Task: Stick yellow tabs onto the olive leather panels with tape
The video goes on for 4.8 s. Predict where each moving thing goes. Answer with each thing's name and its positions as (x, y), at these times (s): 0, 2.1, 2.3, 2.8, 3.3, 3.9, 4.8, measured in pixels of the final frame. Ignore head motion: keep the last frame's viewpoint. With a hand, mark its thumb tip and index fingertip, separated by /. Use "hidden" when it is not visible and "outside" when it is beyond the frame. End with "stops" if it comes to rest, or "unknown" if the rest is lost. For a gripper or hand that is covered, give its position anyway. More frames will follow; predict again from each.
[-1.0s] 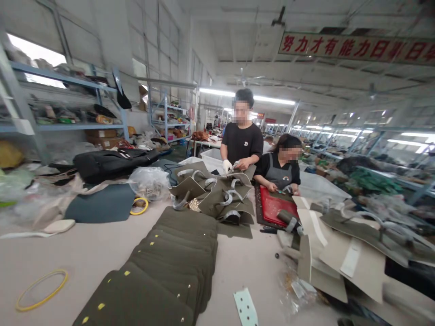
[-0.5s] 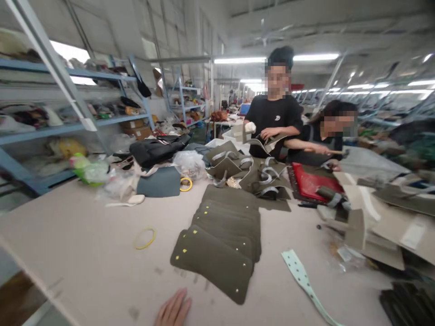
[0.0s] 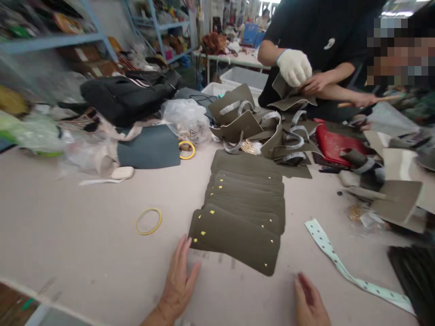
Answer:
yellow tape roll: (149, 221) (149, 221) (150, 224) (156, 227) (171, 244) (206, 314) (215, 298)
left hand: (194, 264)/(190, 243) (161, 241)/(157, 231) (161, 239)/(155, 227) (160, 241)/(159, 239) (164, 269)/(167, 264) outside/(196, 317) (222, 322)/(231, 308)
right hand: (298, 280)/(301, 275) (281, 267)/(283, 257) (283, 279)/(284, 269) (279, 278)/(279, 264) (280, 281)/(281, 270) outside outside

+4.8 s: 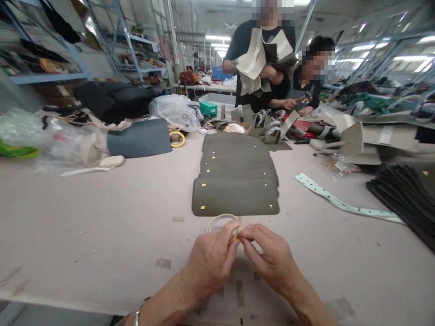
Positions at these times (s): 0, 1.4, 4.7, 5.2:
yellow tape roll: (224, 228) (239, 201) hidden hidden
fanned stack of olive leather panels: (237, 168) (237, 168) (220, 188) (219, 196)
olive leather panel: (235, 197) (235, 197) (216, 214) (216, 233)
left hand: (235, 243)/(241, 227) (253, 217)/(251, 218) unknown
right hand: (246, 240)/(237, 241) (272, 206)/(271, 210) (230, 154)/(242, 160) (228, 155)/(231, 152)

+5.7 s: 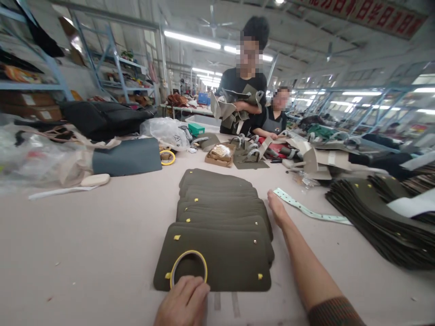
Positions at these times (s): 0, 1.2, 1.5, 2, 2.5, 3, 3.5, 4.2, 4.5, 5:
yellow tape roll: (189, 271) (219, 312) (222, 305) (235, 255) (230, 253) (230, 252) (230, 253) (225, 266) (229, 280) (225, 286)
olive leather panel: (213, 258) (213, 258) (213, 258) (213, 258) (213, 258) (213, 258) (213, 258) (213, 292) (212, 304) (212, 304)
left hand: (196, 294)/(207, 289) outside/(242, 300) outside (252, 277)/(253, 281) (248, 273)/(247, 275) (247, 274)/(246, 276) (245, 274)/(246, 277) (237, 288)/(248, 284) (243, 301)/(247, 272) (242, 307)/(248, 311)
right hand: (269, 191)/(267, 188) outside (254, 325)/outside (264, 254)/(262, 256) (259, 245)/(256, 248) (267, 254)/(260, 251) (258, 243)/(261, 242) (277, 316)/(276, 308) (265, 303)/(254, 290) (257, 309)/(248, 315)

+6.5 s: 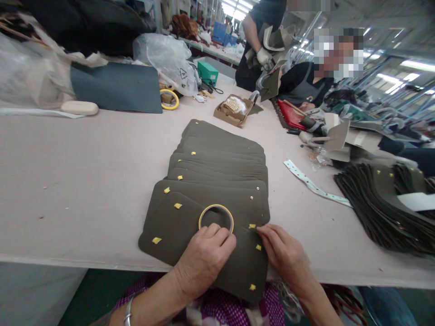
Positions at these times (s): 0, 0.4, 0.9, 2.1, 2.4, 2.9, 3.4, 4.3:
yellow tape roll: (216, 222) (216, 221) (222, 227) (225, 213) (225, 214) (225, 213) (224, 210) (232, 217)
olive leather panel: (209, 202) (209, 202) (208, 212) (208, 212) (208, 212) (208, 212) (208, 215) (204, 241)
left hand: (231, 249)/(230, 247) (231, 247)/(232, 247) (234, 244)/(242, 222) (240, 235)/(238, 236) (239, 235)/(238, 237) (238, 235)/(237, 237) (240, 224)/(240, 225) (244, 239)/(250, 232)
right hand: (263, 236)/(256, 232) (253, 225)/(249, 227) (253, 246)/(247, 235) (257, 214)/(253, 217) (255, 212)/(251, 215) (258, 216)/(253, 215) (255, 225)/(251, 227) (254, 239)/(248, 242)

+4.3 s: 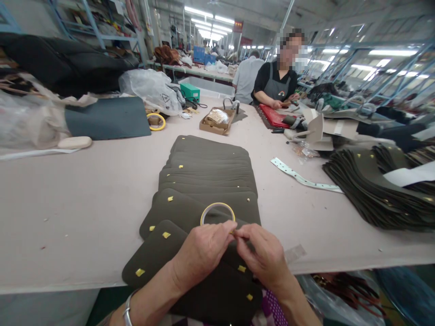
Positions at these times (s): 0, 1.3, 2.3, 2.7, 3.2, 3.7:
yellow tape roll: (218, 219) (215, 213) (217, 210) (214, 214) (217, 215) (222, 212)
left hand: (230, 238)/(236, 231) (227, 228)/(230, 230) (227, 225)/(234, 224) (226, 226)/(235, 208) (226, 230)/(233, 228) (238, 228)/(238, 235)
right hand: (241, 237)/(234, 240) (253, 232)/(253, 239) (252, 229)/(251, 231) (255, 229)/(248, 227) (238, 232)/(232, 236) (238, 225)/(241, 233)

